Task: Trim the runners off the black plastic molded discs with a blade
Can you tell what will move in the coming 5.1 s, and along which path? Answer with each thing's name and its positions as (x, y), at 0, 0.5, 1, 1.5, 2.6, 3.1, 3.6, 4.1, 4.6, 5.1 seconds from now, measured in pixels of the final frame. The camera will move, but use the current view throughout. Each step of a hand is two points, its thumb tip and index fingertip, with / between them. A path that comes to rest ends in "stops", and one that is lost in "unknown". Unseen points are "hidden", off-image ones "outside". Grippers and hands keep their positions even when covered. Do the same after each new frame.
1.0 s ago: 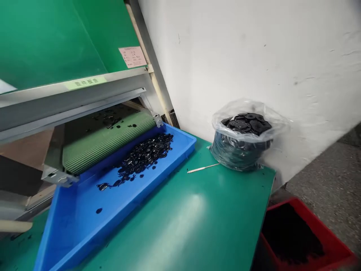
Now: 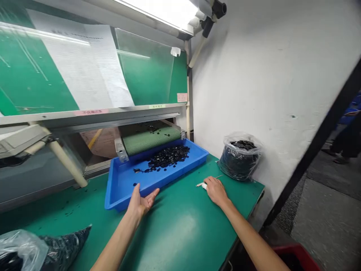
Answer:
blue plastic tray: (155, 170) (150, 186) (145, 194) (155, 176) (162, 167) (162, 173) (162, 178) (168, 190) (155, 180) (142, 174)
pile of black plastic discs: (168, 157) (165, 166) (165, 174) (163, 170) (167, 167) (170, 167) (174, 167) (175, 176) (175, 179) (172, 183)
left hand: (144, 183)/(155, 186) (144, 206)/(153, 206) (160, 209)/(165, 218) (156, 131)/(153, 128) (165, 131)/(163, 127) unknown
right hand: (205, 184)/(204, 183) (205, 164)/(208, 160) (206, 157)/(208, 157) (206, 154)/(207, 155) (210, 163)/(211, 160) unknown

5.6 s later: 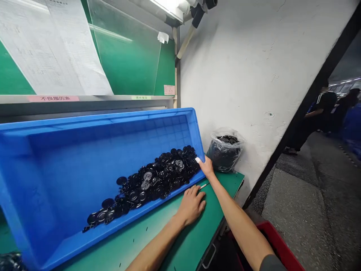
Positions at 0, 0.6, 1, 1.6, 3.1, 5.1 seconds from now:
blue plastic tray: (107, 181) (108, 176) (115, 176) (108, 171) (103, 132) (128, 172)
pile of black plastic discs: (151, 183) (157, 196) (159, 197) (156, 200) (146, 216) (146, 216)
left hand: (203, 202)/(207, 196) (195, 205)/(202, 204) (198, 205)/(205, 203) (198, 206)/(205, 206) (195, 207)/(205, 214) (66, 205)/(68, 211)
right hand: (196, 157)/(197, 156) (196, 156)/(197, 155) (198, 156)/(198, 155) (202, 152)/(202, 152) (201, 141)/(200, 142) (188, 145)/(188, 146)

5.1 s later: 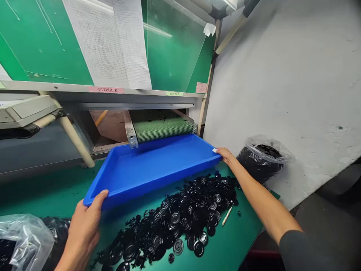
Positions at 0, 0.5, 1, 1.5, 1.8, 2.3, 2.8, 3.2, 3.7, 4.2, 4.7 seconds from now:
blue plastic tray: (158, 167) (169, 163) (166, 168) stops
pile of black plastic discs: (175, 218) (175, 218) (175, 218) (175, 218) (176, 219) (181, 212) stops
black plastic disc: hidden hidden hidden hidden hidden (208, 233) (204, 249) (203, 247) (207, 254) (207, 252) outside
left hand: (108, 189)/(108, 194) (117, 195)/(119, 202) outside outside/(99, 254) (133, 232)/(137, 217) (161, 261)/(168, 250) (206, 246)/(206, 252) (203, 241)/(202, 249) (203, 246)/(203, 252) (207, 251)/(207, 253) (202, 258)/(204, 257)
right hand: (213, 148)/(213, 149) (213, 149)/(214, 149) (201, 158)/(201, 149) (178, 172)/(177, 168) (200, 186)/(193, 184) (212, 241)/(202, 230) (210, 256)/(199, 240) (208, 261)/(199, 239) (211, 262)/(201, 238) (205, 261)/(202, 245) (203, 266)/(193, 264)

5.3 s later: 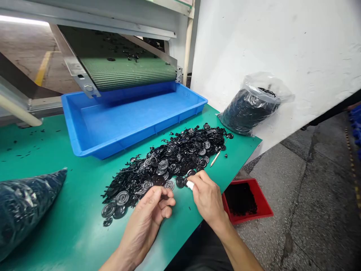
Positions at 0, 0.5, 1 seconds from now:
black plastic disc: (189, 181) (178, 199) (175, 210)
left hand: (163, 187)/(168, 194) (177, 197)/(180, 199) (176, 197)/(176, 215)
right hand: (197, 184)/(187, 181) (188, 201)/(178, 206) (179, 201)/(173, 206)

